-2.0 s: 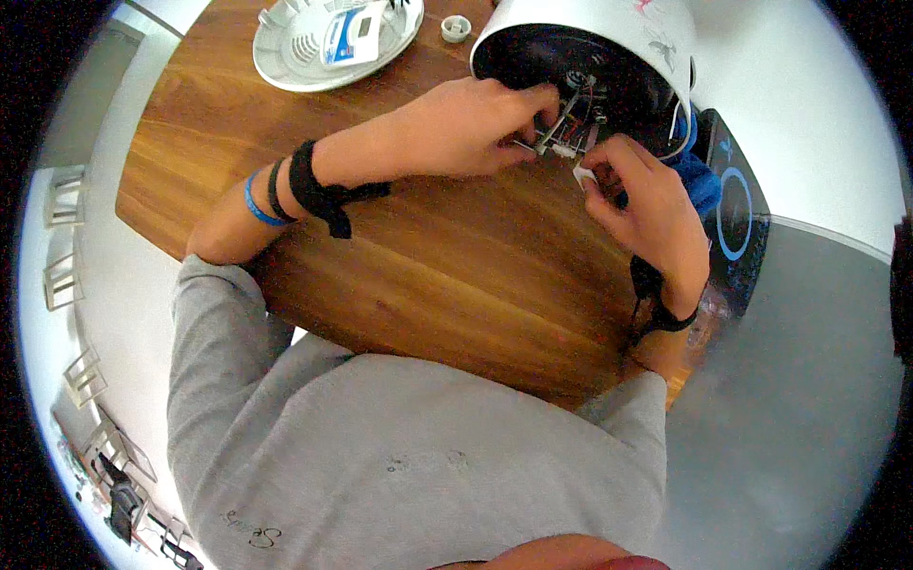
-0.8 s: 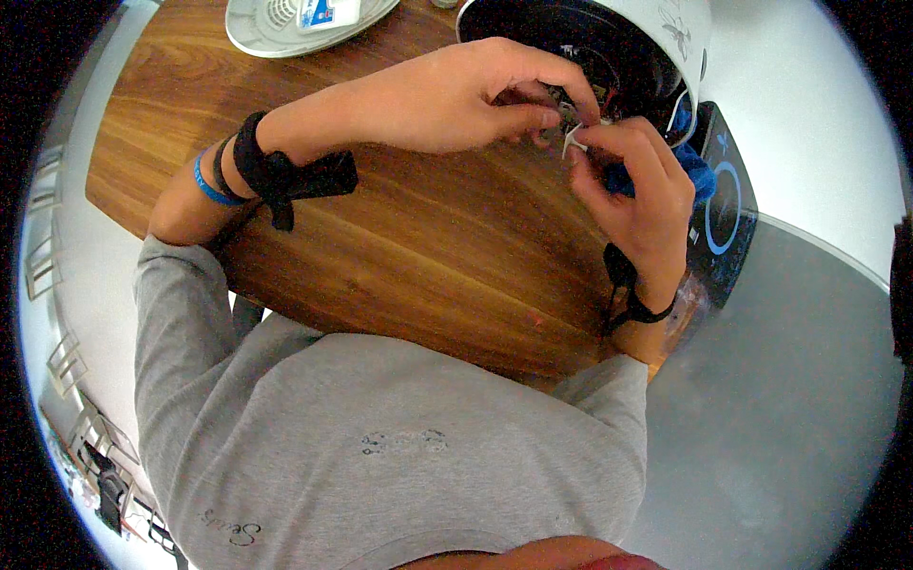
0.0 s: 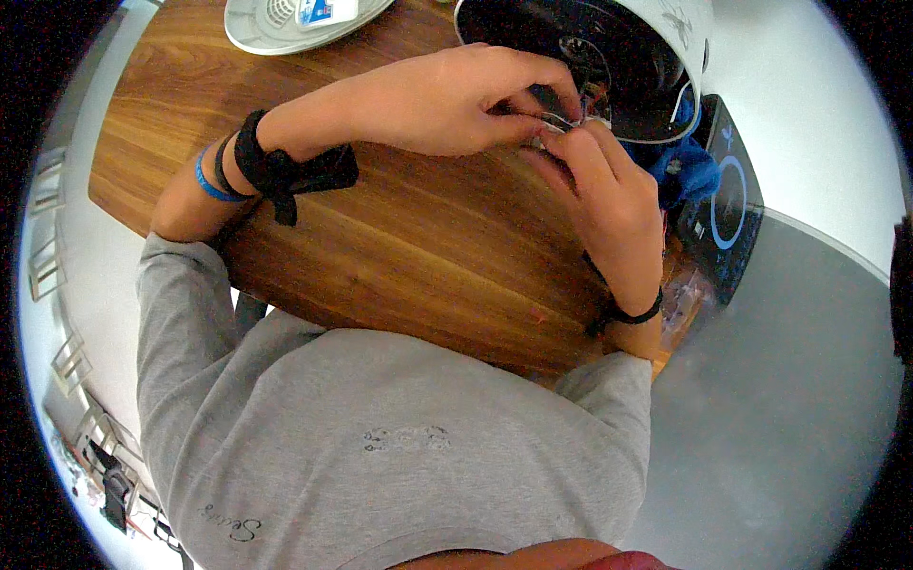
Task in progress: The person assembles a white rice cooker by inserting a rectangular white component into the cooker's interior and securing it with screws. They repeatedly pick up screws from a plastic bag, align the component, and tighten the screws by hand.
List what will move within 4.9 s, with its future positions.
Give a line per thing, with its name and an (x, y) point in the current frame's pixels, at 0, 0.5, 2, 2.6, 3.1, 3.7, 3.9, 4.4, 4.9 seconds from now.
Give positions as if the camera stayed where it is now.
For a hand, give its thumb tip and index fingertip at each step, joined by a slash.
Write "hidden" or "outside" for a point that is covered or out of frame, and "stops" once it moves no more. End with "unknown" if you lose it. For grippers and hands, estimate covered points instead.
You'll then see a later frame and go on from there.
white floral rice cooker: (592, 38) (592, 38) (592, 38) (592, 38) (592, 38) (592, 38) (607, 18) (592, 23) (578, 25)
small white switch button: (546, 134) (544, 128) (462, 32) (461, 72) (462, 58) (477, 66) (483, 69) (490, 68) (505, 106)
metal switch lever assembly: (568, 114) (566, 115) (508, 50) (508, 71) (495, 74) (523, 83) (527, 85) (527, 94) (540, 115)
left hand: (531, 137)/(564, 114) (530, 143)/(541, 113) (434, 36)/(476, 20) (441, 66)/(468, 56) (461, 46)/(470, 43) (487, 98)/(497, 77) (490, 108)/(505, 81) (495, 112)/(515, 90) (504, 147)/(535, 117)
right hand: (540, 164)/(552, 145) (561, 141)/(579, 105) (478, 197)/(479, 133) (472, 136)/(484, 118) (503, 106)/(500, 68) (615, 105)/(627, 90) (655, 83)/(680, 77) (624, 136)/(636, 99) (631, 154)/(638, 101)

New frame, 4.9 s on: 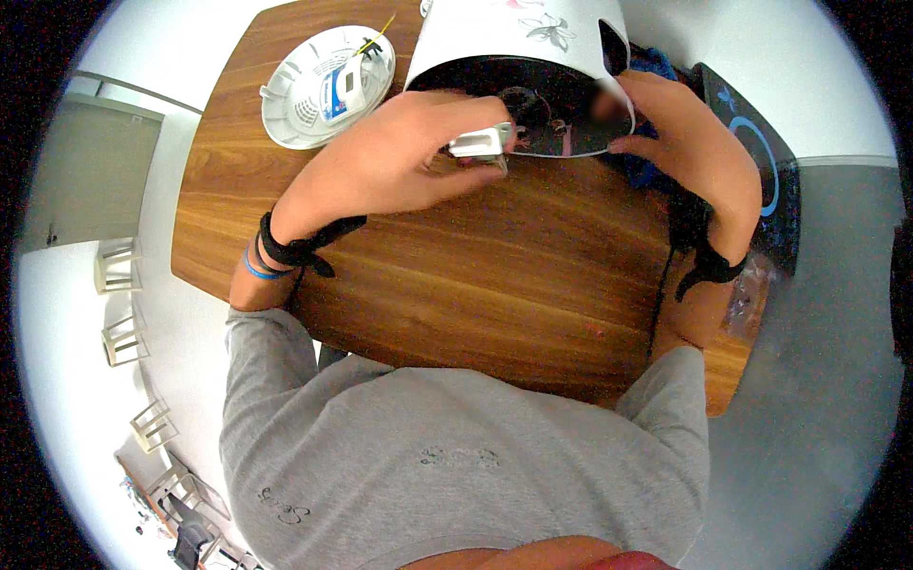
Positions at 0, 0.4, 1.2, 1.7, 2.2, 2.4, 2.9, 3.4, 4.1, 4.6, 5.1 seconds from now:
white floral rice cooker: (521, 54) (503, 45) (501, 42) (488, 39) (493, 43) (496, 43) (500, 52) (503, 54) (496, 43) (493, 43) (495, 17)
small white switch button: (476, 142) (513, 140) (535, 104) (530, 81) (543, 74) (550, 76) (565, 92) (567, 91) (544, 90) (542, 80) hidden
metal switch lever assembly: (506, 140) (539, 139) (495, 131) (495, 106) (505, 101) (504, 104) (512, 104) (514, 108) (500, 102) (496, 100) (490, 101)
white and blue control panel: (342, 90) (342, 90) (342, 90) (342, 90) (342, 90) (342, 90) (336, 87) (331, 84) (313, 74) (312, 2) (484, 13)
left hand: (489, 175)/(501, 143) (511, 153)/(522, 119) (519, 116)/(517, 100) (502, 87)/(502, 78) (502, 118)/(506, 80) (493, 140)/(508, 83) (389, 150)/(428, 114) (357, 91)/(359, 71) (310, 87)/(327, 65) (281, 24)/outside (506, 130)/(544, 99)
right hand: (619, 147)/(601, 97) (575, 150)/(563, 105) (554, 107)/(542, 78) (545, 94)/(514, 55) (553, 89)/(522, 55) (558, 86)/(526, 57) (577, 89)/(545, 76) (581, 98)/(549, 80) (550, 86)/(534, 72) (543, 90)/(527, 72) (534, 82)/outside

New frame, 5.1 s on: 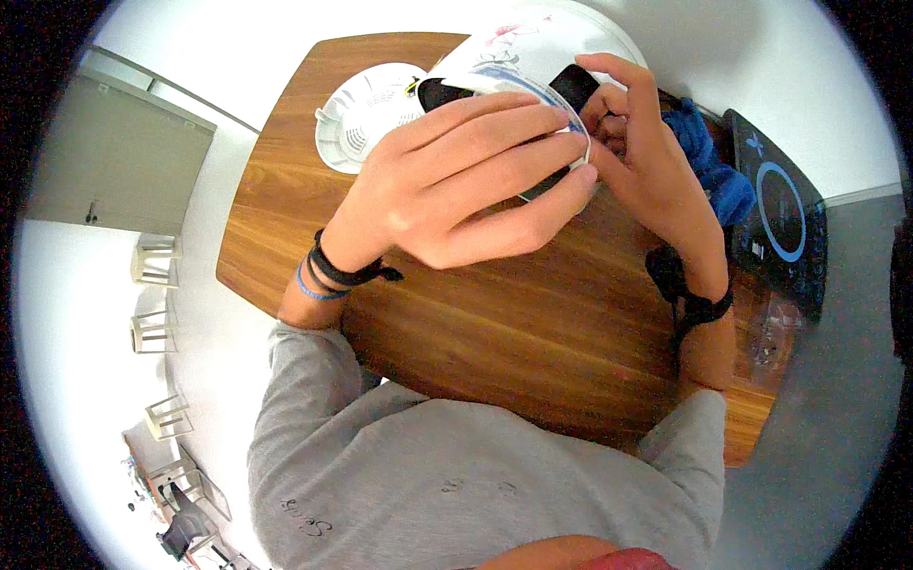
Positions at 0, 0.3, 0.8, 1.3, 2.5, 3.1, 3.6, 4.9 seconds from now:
white floral rice cooker: (539, 78) (540, 88) (533, 99) (537, 93) (548, 91) (556, 95) (553, 87) (545, 77)
small white switch button: hidden hidden hidden hidden (591, 179) (585, 150) (583, 147) (587, 165)
metal switch lever assembly: (534, 161) (530, 162) (525, 163) (519, 149) (558, 166) (562, 146) hidden hidden
white and blue control panel: (528, 94) (545, 115) (541, 119) (555, 106) (617, 144) (618, 170) (606, 160) (620, 126)
left hand: (545, 193)/(576, 170) (521, 193)/(552, 168) (532, 188)/(537, 135) (546, 180)/(544, 129) (559, 183)/(572, 155) (580, 170)/(598, 142) (576, 163)/(589, 138) (565, 175)/(592, 140)
right hand: (573, 144)/(580, 60) (590, 151)/(537, 82) (603, 155)/(538, 98) (604, 144)/(539, 87) (615, 197)/(640, 157) (614, 224)/(642, 186) (601, 211)/(607, 162) (615, 176)/(638, 135)

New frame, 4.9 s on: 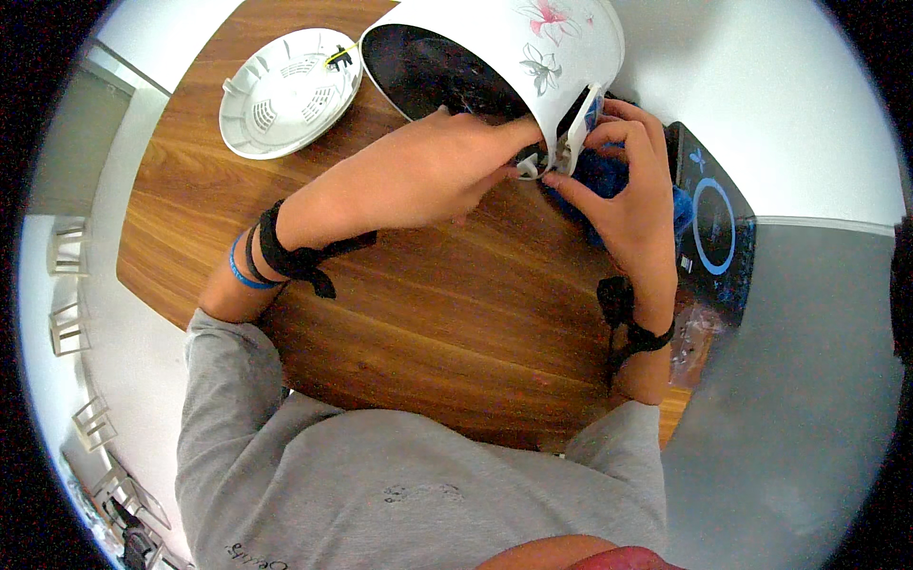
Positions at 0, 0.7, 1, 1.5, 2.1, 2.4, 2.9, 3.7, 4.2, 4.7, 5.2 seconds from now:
white floral rice cooker: (496, 60) (500, 64) (501, 64) (498, 60) (476, 39) (478, 37) (482, 34) (477, 35) (468, 35) (469, 42) (460, 40)
small white switch button: (528, 165) (528, 171) (526, 173) (521, 169) (506, 151) (504, 156) (502, 155) (484, 127) (471, 108) (487, 114) (476, 113)
white and blue control panel: (579, 131) (576, 142) (573, 139) (571, 131) (560, 82) (557, 81) (554, 80) (560, 76) (560, 70) (551, 75) (549, 69)
left hand: (500, 175)/(538, 138) (502, 180)/(546, 141) (500, 177)/(549, 138) (506, 185)/(546, 130) (532, 126)/(516, 110) (522, 135)/(519, 118) (520, 136)/(515, 123) (520, 116)/(500, 111) (484, 31)/(481, 87) (512, 39)/(499, 110) (504, 35)/(498, 115)
right hand: (556, 179)/(591, 140) (569, 183)/(599, 107) (568, 182)/(597, 105) (559, 175)/(592, 97) (538, 163)/(576, 90) (549, 156)/(575, 98) (537, 161)/(565, 109) (550, 152)/(579, 93) (557, 149)/(585, 84) (554, 148)/(578, 101) (549, 142)/(591, 77)

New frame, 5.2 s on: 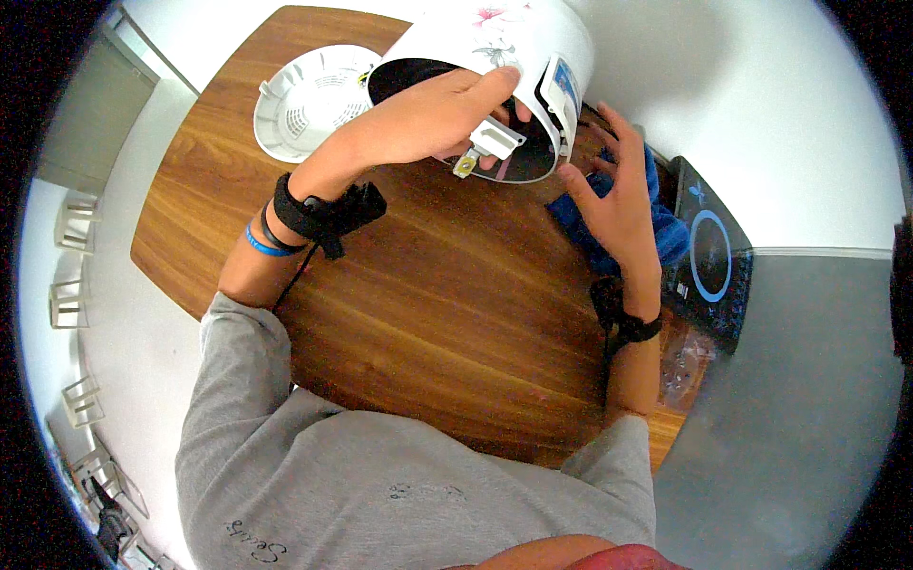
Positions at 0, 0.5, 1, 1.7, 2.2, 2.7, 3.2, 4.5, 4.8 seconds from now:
white floral rice cooker: (485, 71) (493, 82) (488, 88) (487, 104) (493, 98) (492, 100) (486, 91) (490, 100) (486, 98)
small white switch button: (495, 138) (481, 149) (455, 158) (419, 172) (402, 151) (423, 161) (432, 135) (446, 161) (446, 160)
metal switch lever assembly: (466, 161) (452, 170) hidden hidden hidden hidden (402, 127) (410, 131) (412, 130)
white and blue control panel: (561, 103) (554, 123) (522, 137) (509, 148) (484, 138) stops
left hand: (524, 70)/(514, 142) (516, 88)/(494, 161) (501, 157)/(473, 158) (465, 196)/(462, 165) (449, 163)/(441, 143) (423, 197)/(441, 154) (427, 156)/(453, 117) (438, 169)/(457, 137) (436, 165)/(457, 130)
right hand: (557, 170)/(599, 111) (544, 189)/(605, 74) (523, 184)/(600, 83) (561, 152)/(587, 109) (552, 158)/(588, 116) (556, 160)/(594, 115) stops

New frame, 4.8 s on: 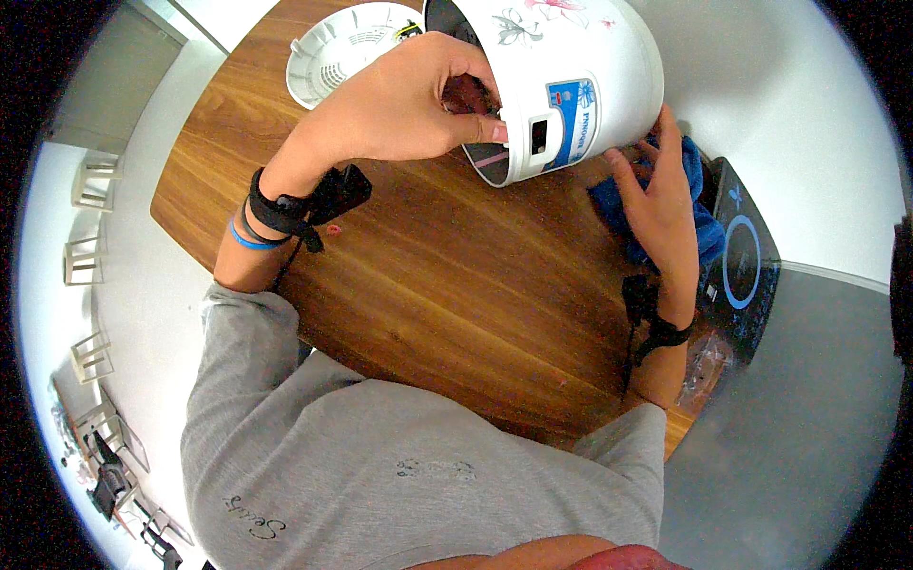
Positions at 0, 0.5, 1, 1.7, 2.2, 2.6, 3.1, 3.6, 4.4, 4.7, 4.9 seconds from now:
white floral rice cooker: (548, 74) (544, 76) (544, 79) (547, 71) (596, 87) (603, 94) (610, 106) (608, 114) (613, 133) stops
small white switch button: (504, 131) (523, 136) (543, 142) (540, 136) hidden hidden hidden hidden hidden hidden hidden
metal switch lever assembly: (471, 97) (471, 113) (474, 117) hidden hidden hidden hidden hidden hidden hidden hidden
white and blue control panel: (561, 125) (561, 125) (561, 125) (556, 126) (561, 161) (557, 173) (539, 191) (544, 197) (537, 204) (531, 209) (534, 202)
left hand: (493, 136)/(517, 102) (499, 146)/(521, 123) (496, 146)/(521, 126) (531, 131)/(536, 111) (543, 139)/(527, 140) (552, 150)/(529, 152) (559, 158)/(538, 160) (550, 172)/(532, 163) (555, 181)/(552, 162) (546, 179)/(548, 158) (556, 176)/(555, 156)
right hand: (610, 152)/(651, 100) (608, 149)/(650, 97) (610, 151)/(652, 100) (603, 153)/(654, 100) (565, 184)/(587, 101) (554, 176)/(581, 132) (564, 175)/(564, 152) (587, 210)/(597, 202) (561, 223)/(551, 197) (555, 229)/(542, 208) (561, 227)/(553, 206)

